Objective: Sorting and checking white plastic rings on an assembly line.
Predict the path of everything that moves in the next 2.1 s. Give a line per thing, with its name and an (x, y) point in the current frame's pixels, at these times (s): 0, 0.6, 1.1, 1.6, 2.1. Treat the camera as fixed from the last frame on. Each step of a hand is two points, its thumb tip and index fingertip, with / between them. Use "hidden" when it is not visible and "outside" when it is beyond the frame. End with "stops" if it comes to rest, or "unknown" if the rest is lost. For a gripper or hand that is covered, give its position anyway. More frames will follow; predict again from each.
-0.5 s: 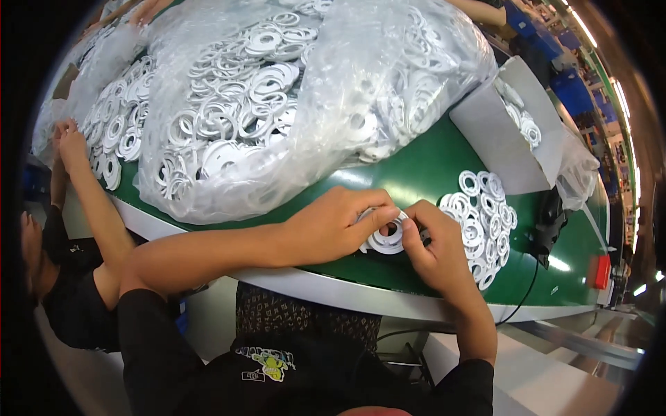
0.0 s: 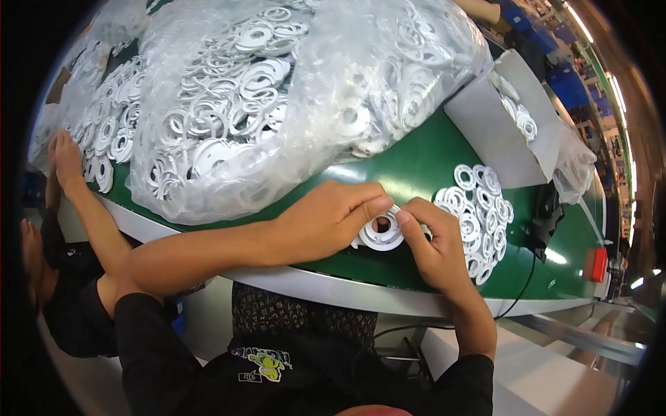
white plastic ring assembly: (381, 230) (371, 242) (370, 240) (401, 168) (387, 201)
left hand: (385, 205)/(373, 216) (381, 217)/(372, 228) (381, 216)/(367, 224) (375, 172)/(379, 168) (372, 174)/(380, 174)
right hand: (398, 218)/(396, 218) (389, 226)/(387, 230) (386, 226)/(388, 229) (421, 185)/(408, 192) (402, 204)/(399, 201)

